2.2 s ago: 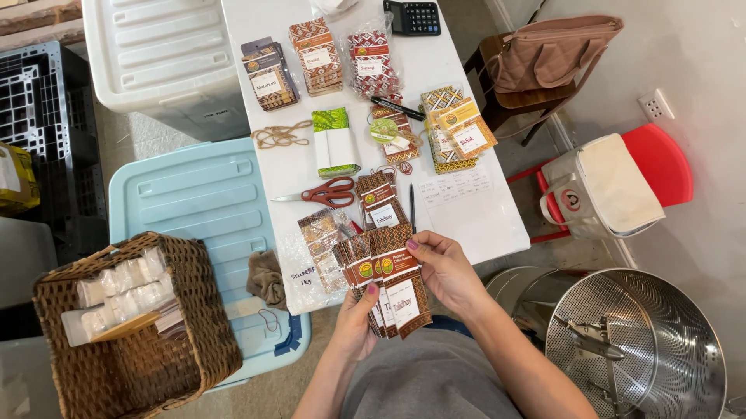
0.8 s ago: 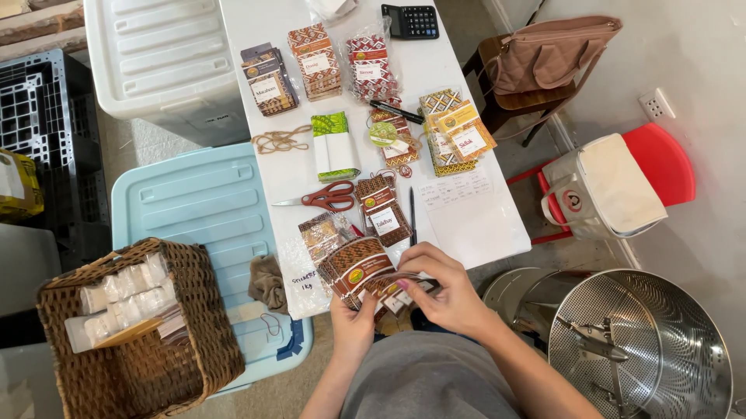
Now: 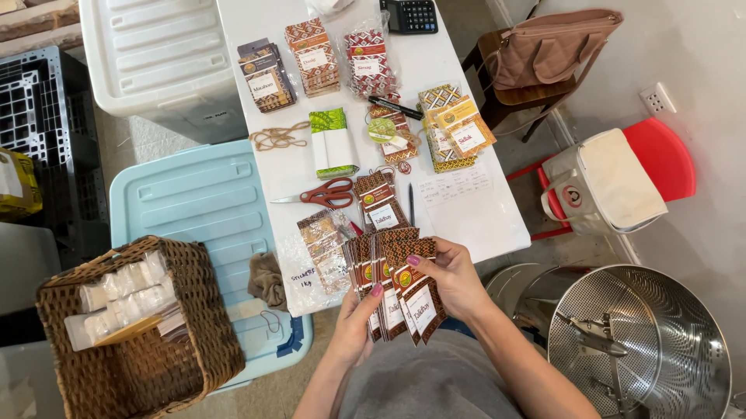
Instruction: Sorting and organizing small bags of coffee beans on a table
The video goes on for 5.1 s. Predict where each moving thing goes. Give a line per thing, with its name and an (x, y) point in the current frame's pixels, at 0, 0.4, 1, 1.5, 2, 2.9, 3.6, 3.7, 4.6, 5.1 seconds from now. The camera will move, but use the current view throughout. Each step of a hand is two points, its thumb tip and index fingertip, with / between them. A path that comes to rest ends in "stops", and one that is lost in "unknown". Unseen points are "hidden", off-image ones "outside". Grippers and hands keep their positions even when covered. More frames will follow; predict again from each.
left hand: (381, 290)/(382, 275) (381, 286)/(385, 271) (377, 280)/(376, 266) (379, 282)/(383, 265) (381, 285)/(385, 271) (378, 278)/(371, 262) (371, 288)/(371, 264) (371, 288)/(368, 263) (378, 295)/(383, 286) (361, 288)/(361, 278)
right hand: (408, 262)/(406, 248) (405, 260)/(407, 251) (403, 259)/(418, 228) (405, 259)/(401, 251) (404, 260)/(399, 253) (399, 264)/(395, 257) (404, 266)/(398, 258) (404, 267)/(398, 260) (403, 272)/(393, 262) (404, 269)/(397, 256)

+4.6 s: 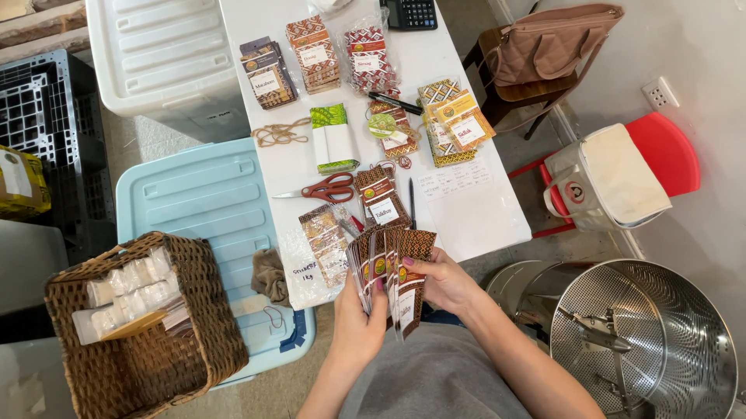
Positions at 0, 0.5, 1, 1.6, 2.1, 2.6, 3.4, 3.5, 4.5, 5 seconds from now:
left hand: (377, 285)/(382, 276) (360, 279)/(361, 269) (359, 278)/(366, 269) (367, 280)/(381, 267) (368, 284)/(378, 268) (363, 282)/(360, 272) (370, 281)/(377, 274) (370, 281)/(377, 272) (362, 280)/(359, 271) (370, 278)/(368, 293)
right hand: (402, 263)/(392, 254) (402, 260)/(397, 248) (396, 270)/(405, 242) (402, 275)/(397, 256) (404, 278)/(397, 255) (400, 269)/(398, 252) (405, 265)/(403, 257) (405, 265)/(403, 255) (402, 263)/(403, 250) (407, 268)/(406, 265)

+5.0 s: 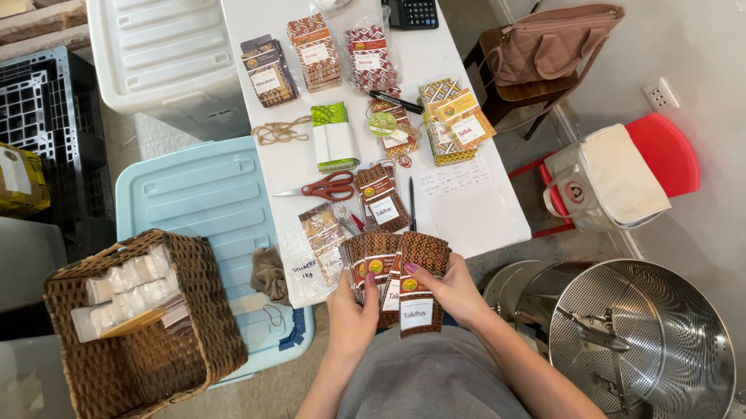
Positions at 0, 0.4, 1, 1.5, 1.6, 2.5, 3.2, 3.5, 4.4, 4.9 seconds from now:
stack of brown Talidhay coffee labels: (395, 276) (401, 286) (401, 286) (401, 274) (400, 273) (395, 286) (403, 291) (398, 287) (391, 273) (388, 272)
left hand: (370, 275)/(368, 291) (383, 285)/(386, 267) (384, 284)/(388, 265) (373, 282)/(369, 276) (369, 282)/(361, 271) (376, 286)/(367, 297) (396, 295)/(391, 291) (385, 291)/(387, 285) (362, 278)/(358, 279) (355, 273)/(315, 239)
right hand: (407, 266)/(405, 263) (421, 270)/(445, 259) (416, 270)/(412, 253) (409, 266)/(410, 261) (408, 266)/(409, 264) (409, 273)/(407, 250) (419, 280)/(400, 266) (411, 279)/(397, 263) (405, 264)/(400, 248) (403, 262)/(403, 249)

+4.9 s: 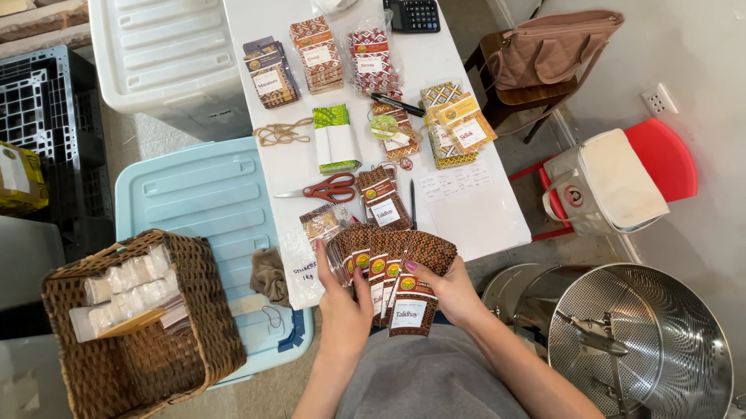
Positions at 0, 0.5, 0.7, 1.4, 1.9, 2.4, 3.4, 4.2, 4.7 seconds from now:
stack of brown Talidhay coffee labels: (392, 275) (394, 281) (395, 286) (386, 285) (381, 285) (395, 286) (400, 274) (405, 275) (408, 275)
left hand: (358, 275)/(319, 241) (375, 280)/(375, 270) (377, 284)/(378, 277) (377, 284)/(383, 282) (372, 286)/(378, 278) (383, 283)/(385, 277) (381, 278)/(385, 271) (391, 281)/(365, 258) (390, 270)/(388, 261)
right hand: (406, 265)/(406, 252) (409, 271)/(406, 259) (412, 277)/(405, 261) (404, 291)/(404, 276) (409, 294)/(401, 283) (413, 284)/(413, 249) (413, 265)/(419, 252) (422, 268)/(423, 255) (421, 261)/(426, 242)

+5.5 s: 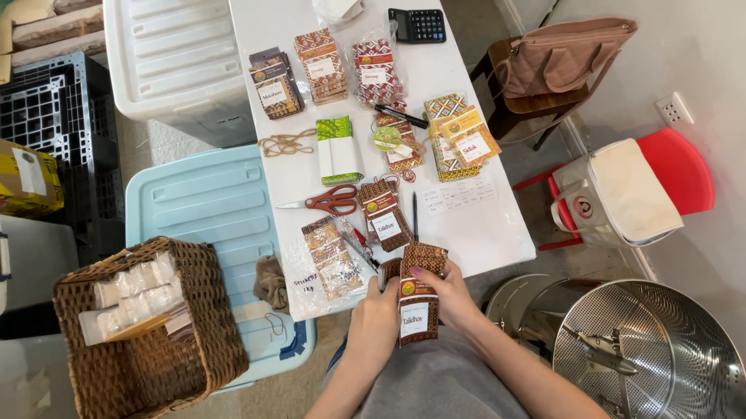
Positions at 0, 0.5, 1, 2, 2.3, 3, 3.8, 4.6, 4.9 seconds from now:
stack of brown Talidhay coffee labels: (394, 291) (346, 299) (334, 305) (371, 293) (374, 292) (365, 295) (374, 290) (370, 285) (368, 282)
smaller batch of brown Talidhay coffee labels: (421, 292) (402, 216) (386, 217) stops
left hand: (396, 300)/(398, 281) (323, 284)/(336, 274) (335, 296)/(291, 272) (356, 290)/(370, 282) (361, 290)/(369, 280) (374, 300)/(374, 284) (365, 294)/(375, 284) (371, 289)/(365, 274) (377, 284)/(367, 272)
right hand: (410, 271)/(412, 259) (402, 211)/(386, 200) (382, 217)/(355, 200) (373, 271)/(373, 267) (383, 263)/(391, 275) (391, 278)/(393, 277) (393, 267)/(396, 251) (393, 264)/(400, 261) (388, 267)/(391, 258)

